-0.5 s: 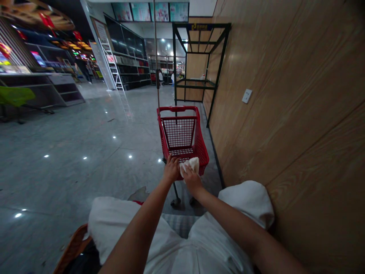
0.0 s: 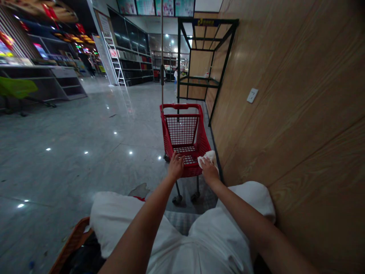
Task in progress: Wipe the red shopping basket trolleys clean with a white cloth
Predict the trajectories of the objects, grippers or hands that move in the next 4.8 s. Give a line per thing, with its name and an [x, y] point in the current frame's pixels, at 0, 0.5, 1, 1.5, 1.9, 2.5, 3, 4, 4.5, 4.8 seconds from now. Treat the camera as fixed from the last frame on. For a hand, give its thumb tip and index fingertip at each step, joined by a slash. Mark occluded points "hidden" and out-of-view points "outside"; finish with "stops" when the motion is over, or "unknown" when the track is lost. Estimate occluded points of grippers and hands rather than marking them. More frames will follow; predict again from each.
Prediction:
red shopping basket trolley: [185, 142] [186, 142] [186, 143] [186, 142] [188, 141] [187, 141] [184, 141] [176, 144] [173, 145] [170, 145]
white cloth: [207, 158] [211, 159] [209, 160] [209, 160] [207, 161] [207, 163] [213, 158] [206, 160] [194, 164] [194, 162]
left hand: [183, 160]/[186, 156] [185, 161]/[186, 156] [186, 162]/[186, 156] [191, 162]/[191, 156] [194, 163]/[194, 156] [193, 165]/[193, 159] [200, 171]/[200, 163] [177, 150]/[176, 146] [176, 153]/[177, 146] [178, 154]/[178, 147]
right hand: [204, 168]/[198, 160] [206, 166]/[200, 160] [204, 167]/[198, 161] [205, 167]/[199, 161] [205, 170]/[197, 163] [204, 171]/[196, 162] [214, 166]/[207, 157] [202, 167]/[198, 157] [195, 156]/[194, 148] [197, 152]/[198, 150]

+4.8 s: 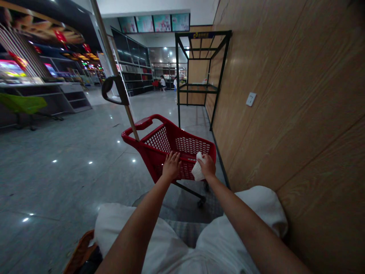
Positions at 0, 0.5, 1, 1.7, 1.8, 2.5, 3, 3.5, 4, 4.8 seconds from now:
red shopping basket trolley: [173, 152] [172, 153] [171, 153] [171, 154] [172, 154] [172, 155] [174, 157] [175, 158] [177, 159] [181, 158]
white cloth: [198, 168] [198, 169] [195, 170] [196, 172] [193, 171] [199, 174] [206, 179] [186, 173] [210, 179] [211, 174]
left hand: [181, 161]/[181, 154] [181, 163]/[181, 155] [181, 163]/[180, 155] [182, 166]/[181, 157] [182, 166]/[181, 158] [185, 168]/[183, 160] [171, 158]/[171, 149] [168, 158]/[160, 160] [172, 160]/[165, 160] [180, 160]/[172, 160]
right hand: [200, 158]/[201, 156] [200, 170]/[196, 157] [192, 163]/[194, 161] [192, 168]/[192, 162] [186, 167]/[186, 161] [193, 169]/[193, 162] [204, 171]/[204, 165] [179, 166]/[179, 162] [208, 170]/[210, 164] [207, 165]/[209, 163]

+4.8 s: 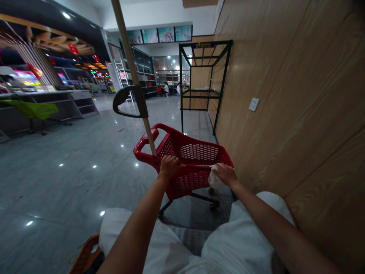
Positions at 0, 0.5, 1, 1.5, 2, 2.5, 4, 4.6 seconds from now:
white cloth: [216, 178] [196, 176] [198, 178] [220, 178] [201, 177] [201, 175] [223, 179] [212, 176]
right hand: [212, 170]/[213, 167] [191, 170]/[192, 166] [192, 169]/[191, 164] [216, 171]/[216, 167] [196, 169]/[197, 166] [195, 166]/[195, 163] [219, 170]/[218, 167] [209, 171]/[208, 167]

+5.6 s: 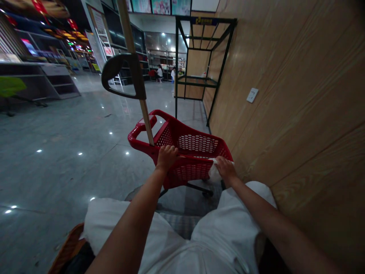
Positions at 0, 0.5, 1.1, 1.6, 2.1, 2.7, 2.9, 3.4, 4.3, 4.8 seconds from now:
white cloth: [216, 170] [188, 166] [207, 169] [208, 170] [191, 168] [214, 170] [194, 167] [213, 170] [214, 170] [190, 167]
right hand: [214, 163]/[213, 159] [184, 159]/[184, 154] [199, 161]/[197, 157] [206, 163]/[206, 158] [186, 159]/[185, 154] [212, 162]/[210, 158] [190, 159]/[188, 154] [213, 163]/[211, 159] [214, 163]/[212, 160] [186, 159]/[184, 155]

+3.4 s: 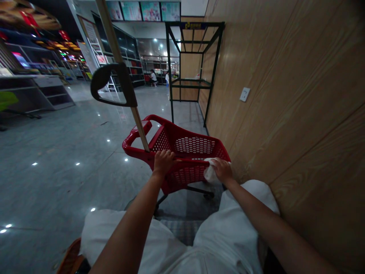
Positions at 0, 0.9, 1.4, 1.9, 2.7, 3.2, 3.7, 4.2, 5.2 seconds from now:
white cloth: [212, 171] [213, 171] [188, 170] [209, 174] [199, 171] [195, 170] [215, 172] [187, 170] [208, 171]
right hand: [212, 165]/[210, 160] [213, 165]/[210, 161] [184, 163]/[182, 159] [208, 166]/[206, 161] [196, 165]/[195, 160] [189, 165]/[187, 158] [214, 166]/[213, 161] [185, 165]/[184, 159] [208, 167]/[205, 162]

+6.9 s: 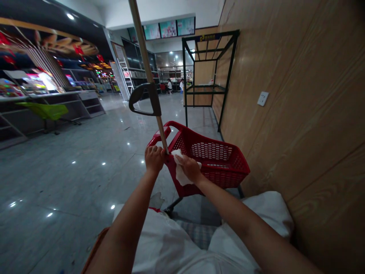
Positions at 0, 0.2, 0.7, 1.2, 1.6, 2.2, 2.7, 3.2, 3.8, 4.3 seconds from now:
red shopping basket trolley: [197, 160] [198, 159] [196, 155] [197, 146] [199, 147] [205, 148] [204, 150] [205, 149] [203, 150] [201, 144]
white cloth: [183, 170] [195, 172] [185, 164] [212, 144] [219, 154] [221, 154] [225, 154] [218, 152] [210, 150] [215, 149]
left hand: [164, 149]/[164, 151] [166, 148]/[166, 151] [170, 144]/[168, 146] [215, 152]/[208, 141] [191, 139]/[188, 134] [195, 138]/[194, 139] [196, 145]/[197, 144] [199, 145]/[198, 149] [196, 144]/[194, 148] [192, 142]/[192, 146]
right hand: [182, 163]/[177, 155] [189, 164]/[186, 156] [180, 154]/[175, 148] [206, 152]/[202, 145] [204, 141]/[201, 143] [212, 139]/[215, 137] [226, 137]/[222, 137] [213, 141]/[210, 137] [203, 141]/[201, 139] [209, 137]/[207, 136]

